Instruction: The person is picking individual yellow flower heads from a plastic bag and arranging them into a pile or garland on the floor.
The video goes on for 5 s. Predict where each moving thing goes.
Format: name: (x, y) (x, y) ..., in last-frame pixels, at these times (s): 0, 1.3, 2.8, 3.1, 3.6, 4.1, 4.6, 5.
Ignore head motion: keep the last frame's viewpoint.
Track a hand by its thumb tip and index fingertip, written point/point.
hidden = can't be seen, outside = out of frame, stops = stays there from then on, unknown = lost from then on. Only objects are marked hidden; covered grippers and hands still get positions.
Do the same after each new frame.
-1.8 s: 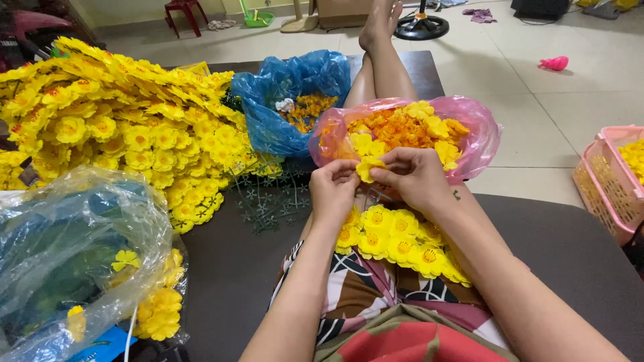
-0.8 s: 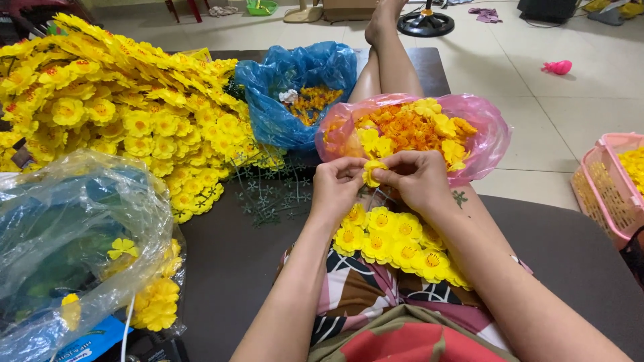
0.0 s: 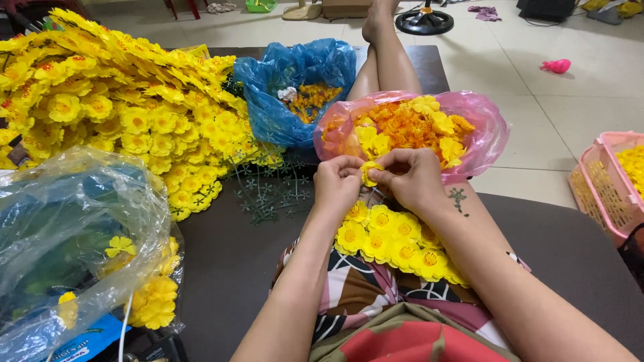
green plastic grid with yellow flowers: (395, 238) (408, 233) stops
layered yellow fabric flower petals: hidden hidden hidden hidden hidden (379, 135) (378, 132) (393, 132)
left hand: (358, 175)/(364, 165) (365, 131)/(358, 125) (377, 142)/(373, 125) (378, 135)/(377, 133) (369, 129)/(367, 123) (380, 132)/(374, 122) (379, 131)/(374, 126) (393, 127)/(386, 124)
right hand: (371, 175)/(375, 167) (405, 143)/(406, 139) (410, 120)/(405, 112) (410, 125)/(405, 117) (412, 127)/(406, 120) (416, 121)/(405, 110) (406, 120)/(399, 115) (400, 117)/(398, 119)

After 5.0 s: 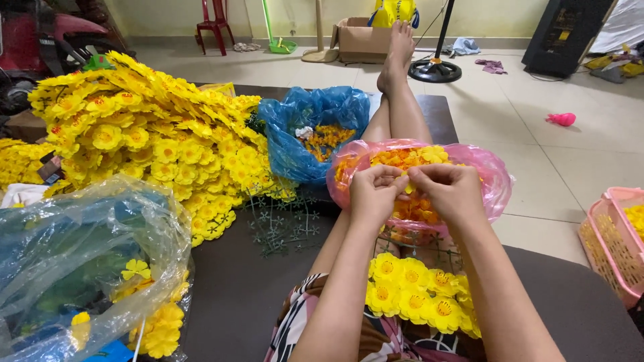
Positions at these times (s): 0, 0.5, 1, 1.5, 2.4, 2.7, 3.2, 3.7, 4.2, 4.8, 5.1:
left hand: (407, 177)/(400, 173) (401, 176)/(396, 168) (401, 178)/(405, 169) (407, 166)/(406, 172) (406, 171)/(404, 179) (404, 172)/(403, 179) (408, 172)/(403, 180) (406, 174)/(404, 178) (399, 185)/(401, 186) (385, 183)/(391, 182) (390, 184)/(395, 185)
right hand: (414, 170)/(412, 171) (420, 167)/(421, 168) (413, 173)/(415, 171) (420, 172)/(415, 172) (417, 179)/(410, 174) (419, 179)/(411, 173) (420, 178)/(412, 172) (418, 181)/(412, 175) (417, 178)/(421, 177) (418, 171)/(420, 171) (409, 158)/(413, 186)

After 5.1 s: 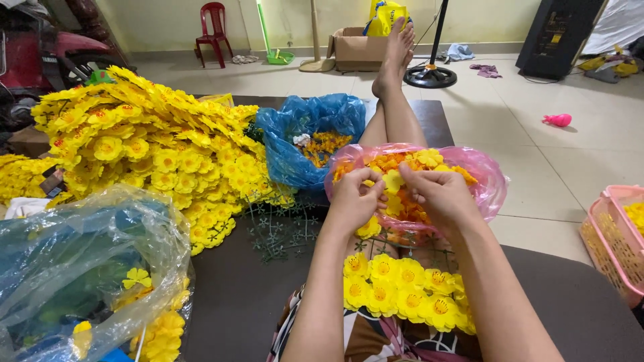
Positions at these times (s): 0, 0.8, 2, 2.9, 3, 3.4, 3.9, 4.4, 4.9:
layered yellow fabric flower petals: (392, 181) (385, 179) (392, 181) (453, 177) (469, 173) (469, 169) (462, 165) (440, 172) (435, 167)
left hand: (382, 188)/(386, 189) (378, 174)/(371, 169) (389, 172)/(390, 166) (420, 173)/(424, 169) (414, 186)/(425, 182) (466, 204)/(450, 191) (423, 184)/(419, 174) (411, 179)/(402, 176) (401, 180)/(394, 179)
right hand: (397, 161)/(403, 189) (404, 177)/(404, 168) (393, 181)/(397, 172) (446, 173)/(450, 162) (474, 168)/(474, 161) (477, 170)/(475, 160) (444, 179)/(462, 156) (425, 188)/(439, 165) (420, 179)/(431, 158)

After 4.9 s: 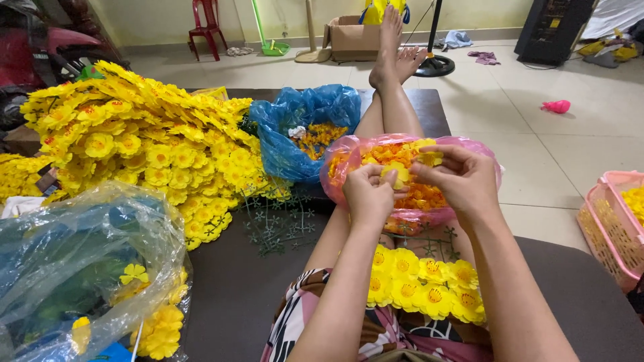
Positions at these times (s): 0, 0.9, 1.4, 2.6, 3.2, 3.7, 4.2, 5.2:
layered yellow fabric flower petals: (429, 157) (390, 173) (391, 172) (406, 166) (490, 154) (485, 152) (482, 153) (427, 162)
left hand: (396, 171)/(389, 170) (382, 165)/(381, 161) (386, 166)/(385, 161) (385, 163)/(389, 159) (450, 179)/(449, 172) (451, 181)/(448, 181) (441, 150)/(447, 150) (403, 169)/(402, 167)
right hand: (414, 170)/(425, 148) (394, 181)/(397, 168) (397, 179)/(401, 168) (399, 166)/(402, 155) (481, 152)/(482, 148) (475, 153)/(474, 146) (472, 153)/(477, 144) (409, 178)/(425, 151)

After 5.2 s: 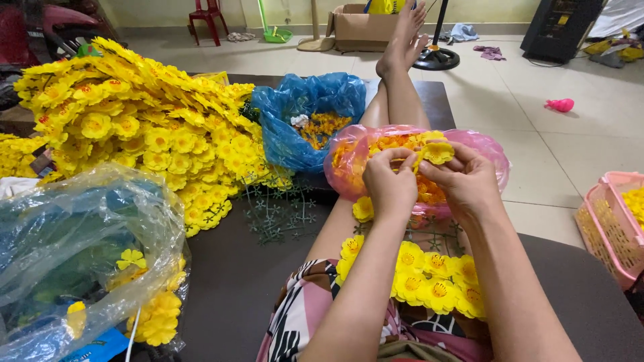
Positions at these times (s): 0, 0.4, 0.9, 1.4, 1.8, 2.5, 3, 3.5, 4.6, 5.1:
layered yellow fabric flower petals: (438, 152) (448, 154) (472, 160) (430, 150) (436, 153) (440, 150) (438, 154) (464, 157) (425, 151) (419, 146)
left hand: (412, 158)/(412, 156) (399, 160)/(401, 158) (398, 158)/(393, 156) (401, 161)/(403, 156) (415, 160)/(407, 155) (400, 155)/(399, 154) (401, 171)/(405, 160) (388, 159)/(384, 150) (395, 157)/(393, 157) (375, 150)/(362, 153)
right hand: (419, 168)/(436, 140) (426, 170)/(446, 144) (450, 175)/(472, 152) (410, 164)/(429, 145) (419, 173)/(436, 147) (423, 158)/(435, 142) (416, 169)/(435, 145) (443, 172)/(464, 149) (416, 155)/(415, 146) (416, 151)/(416, 139)

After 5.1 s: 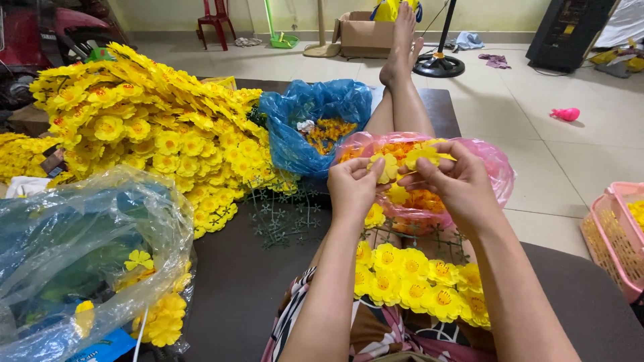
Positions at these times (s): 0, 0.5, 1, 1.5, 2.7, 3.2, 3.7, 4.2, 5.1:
green plastic grid with yellow flowers: (418, 269) (418, 269) (418, 269) (418, 269) (409, 266) (410, 258) stops
layered yellow fabric flower petals: (427, 155) (399, 176) (401, 178) (399, 171) (381, 197) (385, 185) (387, 187) (383, 194) (384, 196)
left hand: (383, 158)/(370, 160) (390, 161)/(386, 163) (397, 166)/(394, 165) (394, 162)/(392, 161) (373, 236)/(361, 221) (378, 198)/(371, 183) (381, 196)/(377, 184) (381, 196)/(376, 185) (380, 201)/(379, 186)
right hand: (424, 160)/(424, 149) (397, 191)/(403, 169) (402, 187)/(407, 168) (394, 175)/(408, 161) (378, 208)/(380, 190) (387, 198)/(389, 184) (395, 198)/(391, 192) (391, 203)/(385, 195) (387, 205)/(384, 196)

